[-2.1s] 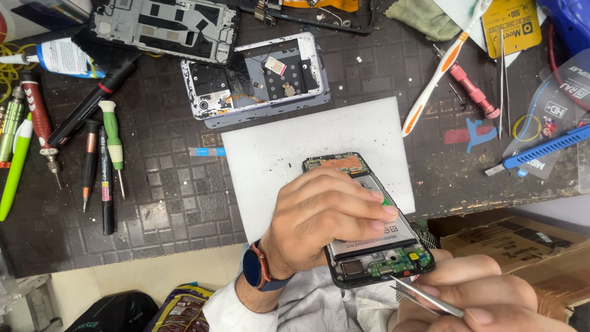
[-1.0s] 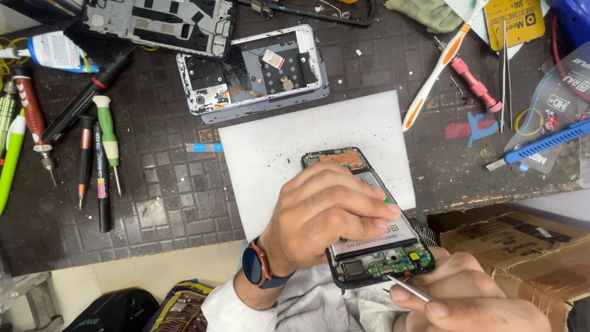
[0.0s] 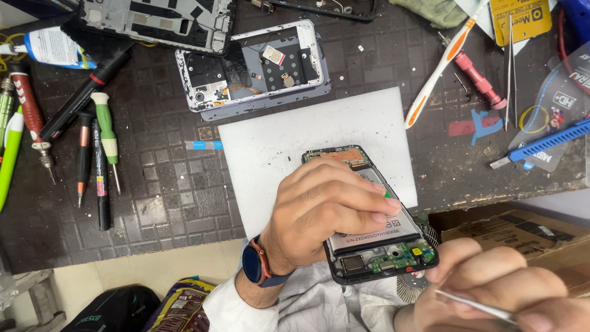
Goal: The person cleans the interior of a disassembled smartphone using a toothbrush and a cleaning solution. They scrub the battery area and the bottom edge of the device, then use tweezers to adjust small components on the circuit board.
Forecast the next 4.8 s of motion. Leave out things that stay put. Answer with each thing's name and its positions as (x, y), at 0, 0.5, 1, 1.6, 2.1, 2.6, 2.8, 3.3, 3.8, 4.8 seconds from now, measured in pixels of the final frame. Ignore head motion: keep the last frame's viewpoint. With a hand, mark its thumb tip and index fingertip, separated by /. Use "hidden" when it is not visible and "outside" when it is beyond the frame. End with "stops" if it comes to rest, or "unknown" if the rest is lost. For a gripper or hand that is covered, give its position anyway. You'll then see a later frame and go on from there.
opened black smartphone with battery: (369, 214) (290, 188) (275, 132) (281, 125) (283, 126) (253, 181) (234, 200) (235, 207) (239, 204) (319, 171)
long steel tweezers: (484, 308) (476, 186) (476, 200) (471, 201) (469, 200) (469, 201) (468, 201) (465, 199) (465, 196) (480, 195)
left hand: (379, 230)/(372, 223) (286, 201)/(265, 181) (216, 144)/(226, 101) (303, 143)/(242, 101) (282, 139)/(247, 103) (180, 155)/(224, 157) (174, 169)/(212, 162) (130, 184)/(205, 170) (99, 219)/(196, 173) (243, 189)/(231, 148)
right hand: (516, 319)/(526, 305) (435, 178)/(438, 177) (422, 181)/(433, 178) (412, 181)/(430, 179) (416, 182)/(429, 179) (415, 182)/(428, 179) (415, 183)/(427, 180) (416, 182)/(425, 180) (412, 183)/(427, 176) (439, 190)/(439, 181)

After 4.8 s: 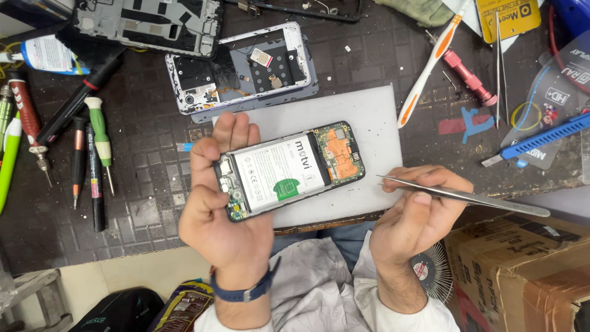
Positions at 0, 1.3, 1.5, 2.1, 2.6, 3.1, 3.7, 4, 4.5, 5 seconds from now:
opened black smartphone with battery: (289, 171) (340, 158) stops
long steel tweezers: (464, 196) (457, 180) (461, 184) (461, 186) (459, 187) stops
left hand: (227, 189)/(216, 149) (313, 208)/(285, 144) (339, 214)/(332, 161) (347, 198)/(349, 152) (348, 197)/(348, 162) (350, 191)/(347, 170) (351, 190)/(339, 170) (352, 192)/(348, 165) (352, 174)/(342, 161) (353, 187)/(347, 168)

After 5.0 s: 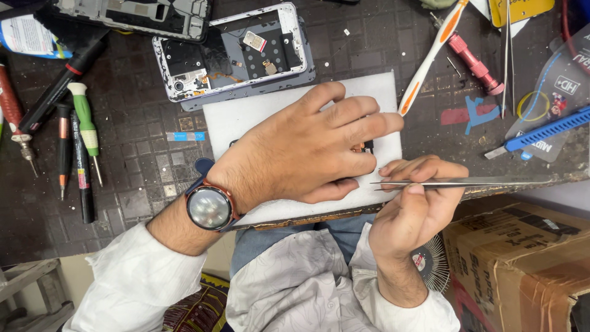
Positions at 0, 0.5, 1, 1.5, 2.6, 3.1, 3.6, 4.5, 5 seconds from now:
long steel tweezers: (459, 183) (462, 184) (460, 178) (453, 137) (440, 130) stops
orange and white toothbrush: (438, 42) (438, 42) (438, 42) (438, 42) (438, 42) (440, 46) (492, 79) (380, 209) (375, 209)
left hand: (351, 182)/(345, 163) (347, 185)/(346, 157) (330, 188)/(323, 170) (322, 187)/(325, 169) (320, 189)/(328, 166) (320, 191)/(323, 173) (317, 188)/(322, 171) (319, 186)/(318, 175) (318, 187)/(323, 169)
right hand: (415, 181)/(417, 175) (418, 183)/(420, 176) (419, 185)/(420, 170) (437, 159)/(478, 113) (377, 179)/(362, 142) (410, 95)/(423, 77) (481, 139)/(508, 105) (393, 237)/(381, 210) (389, 244)/(372, 212)

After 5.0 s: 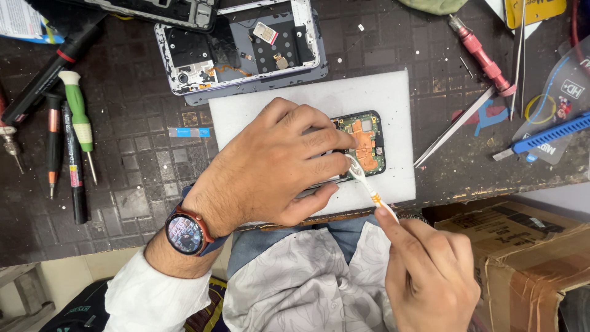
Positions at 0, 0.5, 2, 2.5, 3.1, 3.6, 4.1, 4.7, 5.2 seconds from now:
orange and white toothbrush: (387, 210) (407, 232) (355, 249) (316, 242) (344, 264) (321, 283) (309, 251) (336, 276) (345, 280)
white cleaner bottle with red label: hidden hidden outside (570, 201) outside outside (480, 232) (588, 309) (569, 310)
left hand: (331, 188)/(337, 171) (329, 199)/(347, 168) (365, 239)/(389, 220) (324, 231)/(329, 221) (357, 247)/(372, 238) (319, 250)/(328, 275) (408, 327)/(337, 253) (317, 233)/(340, 263) (337, 241)/(360, 250)
right hand: (399, 246)/(384, 214) (407, 247)/(419, 218) outside (575, 201)/outside (535, 199)/(563, 199) (527, 218)/(574, 235) outside outside/(577, 228) outside/(566, 234)

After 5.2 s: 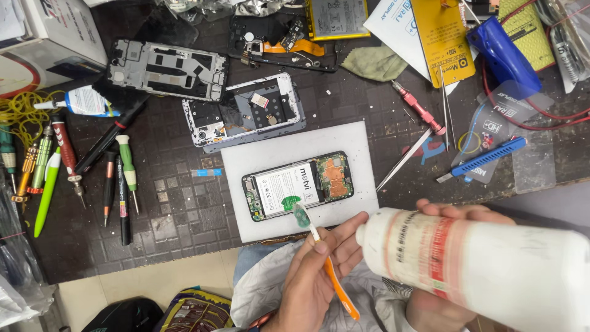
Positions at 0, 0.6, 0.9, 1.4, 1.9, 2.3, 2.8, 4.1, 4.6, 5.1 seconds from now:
orange and white toothbrush: (325, 260) (294, 256) (285, 253) (285, 252) (287, 253) (292, 252) (323, 253) (345, 270) stops
white cleaner bottle with red label: (475, 265) (429, 185) (417, 184) (426, 178) (452, 181) (418, 187) (468, 251) (481, 258) (485, 268) (479, 275)
left hand: (319, 234)/(338, 241) (290, 237)/(296, 249) (278, 235)/(285, 247) (282, 237)/(288, 245) (285, 237)/(289, 247) (290, 237)/(302, 238) (326, 251)/(333, 217) (358, 276)/(365, 237) (366, 279)/(370, 258) (359, 283)/(367, 263)
right hand: (487, 255)/(477, 216) (403, 218)/(433, 154) (388, 211)/(428, 150) (401, 212)/(418, 145) (433, 213)/(442, 158) (379, 212)/(430, 148) (442, 287)/(501, 197) (508, 260)/(471, 231) (524, 280)/(497, 232) (521, 286)/(492, 241)

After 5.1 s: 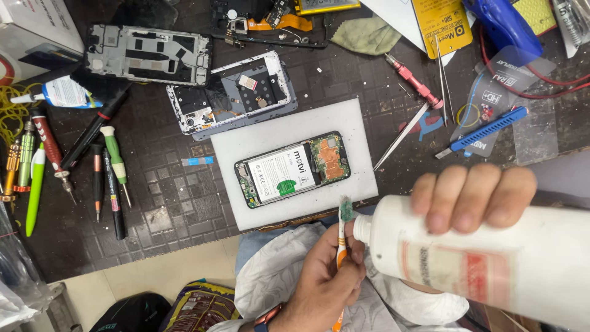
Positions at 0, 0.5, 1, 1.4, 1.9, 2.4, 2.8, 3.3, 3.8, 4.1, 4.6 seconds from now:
orange and white toothbrush: (341, 260) (340, 259) (340, 258) (337, 255) (337, 260) (333, 256) (339, 254) (322, 249) (341, 226) (364, 213) (349, 214)
white cleaner bottle with red label: (479, 256) (475, 271) (543, 197) outside (589, 128) (589, 121) stops
left hand: (356, 270)/(363, 249) (358, 270)/(364, 231) (354, 272)/(366, 248) (351, 266)/(362, 241) (352, 270)/(362, 247) (347, 266)/(358, 243) (351, 265)/(361, 243) (327, 253)/(325, 249) (336, 235)/(327, 200) (317, 197)/(320, 175) (307, 197)/(317, 177)
right hand: (524, 266)/(492, 220) (518, 294)/(480, 234) (522, 212)/(506, 173) (548, 130)/(543, 107) (548, 47)/(556, 36) (548, 51)/(559, 42) (544, 98)/(556, 85) (346, 258)/(349, 220) (355, 238)/(340, 230) (368, 226)/(355, 225) (354, 229)/(347, 215)

